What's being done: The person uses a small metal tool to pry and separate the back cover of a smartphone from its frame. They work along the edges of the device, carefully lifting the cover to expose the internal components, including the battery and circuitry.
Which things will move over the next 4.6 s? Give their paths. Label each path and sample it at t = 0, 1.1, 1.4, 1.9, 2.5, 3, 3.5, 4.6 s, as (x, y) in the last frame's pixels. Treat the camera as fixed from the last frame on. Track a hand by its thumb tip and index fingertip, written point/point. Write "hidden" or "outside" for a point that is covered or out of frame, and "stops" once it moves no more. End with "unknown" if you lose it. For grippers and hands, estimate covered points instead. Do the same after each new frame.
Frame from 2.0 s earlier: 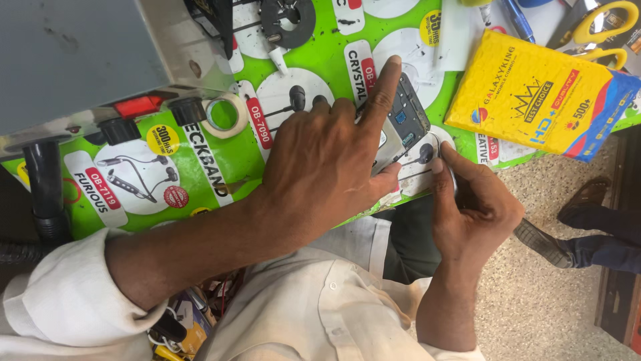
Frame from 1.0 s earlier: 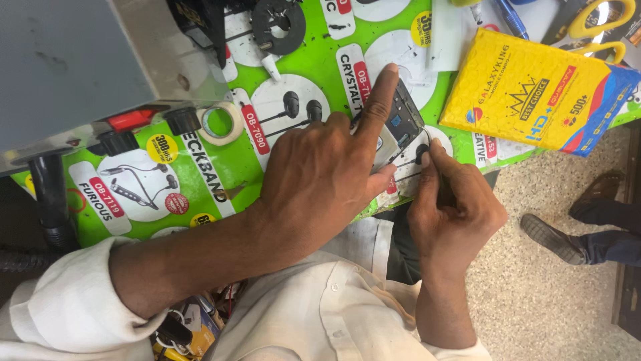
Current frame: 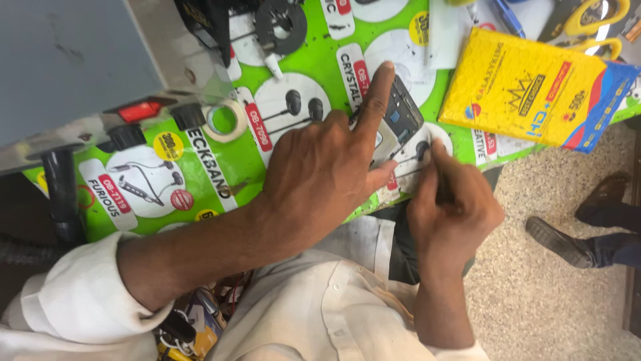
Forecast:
left hand: (391, 174)/(382, 65) (392, 173)/(381, 63) (392, 175)/(369, 63) (393, 173)/(368, 63) (394, 172)/(368, 62) (394, 171)/(365, 64) stops

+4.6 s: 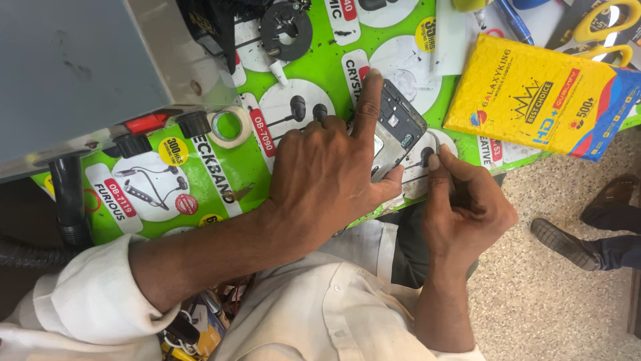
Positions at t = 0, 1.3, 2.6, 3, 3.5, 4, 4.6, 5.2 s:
opened smartphone: (386, 137) (385, 138) (384, 139) (384, 137) (393, 125) (397, 114) (375, 118) (386, 106)
metal tweezers pry tool: (447, 173) (447, 173) (445, 170) (448, 161) (499, 141) (494, 100) (496, 103) (490, 110)
left hand: (397, 176)/(366, 69) (395, 176)/(365, 69) (394, 177)/(364, 73) (395, 178)/(364, 70) (402, 164)/(386, 50) (396, 157)/(403, 46) (379, 133)/(386, 67) (398, 134)/(402, 85)
right hand: (436, 157)/(446, 150) (437, 156)/(446, 152) (432, 153)/(441, 151) (440, 148)/(448, 146) (437, 139)/(456, 118) (437, 108)/(442, 100) (452, 104)/(440, 102) (421, 105)/(434, 96)

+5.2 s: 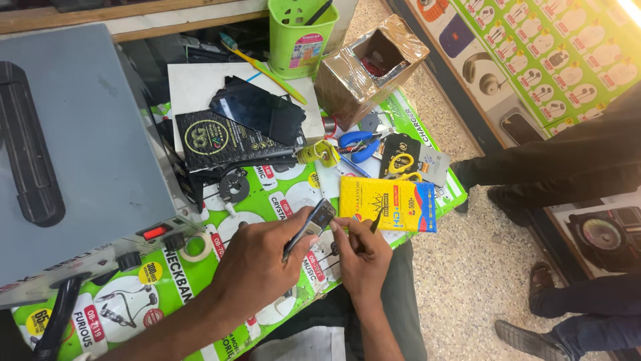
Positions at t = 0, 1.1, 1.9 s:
opened smartphone: (307, 230) (311, 242) (295, 261)
metal tweezers pry tool: (376, 223) (365, 223) (343, 234)
left hand: (313, 242)/(310, 214) (314, 254)/(315, 227) (292, 273)/(303, 245)
right hand: (334, 228)/(340, 220) (339, 245)/(336, 232) (324, 272)/(322, 260)

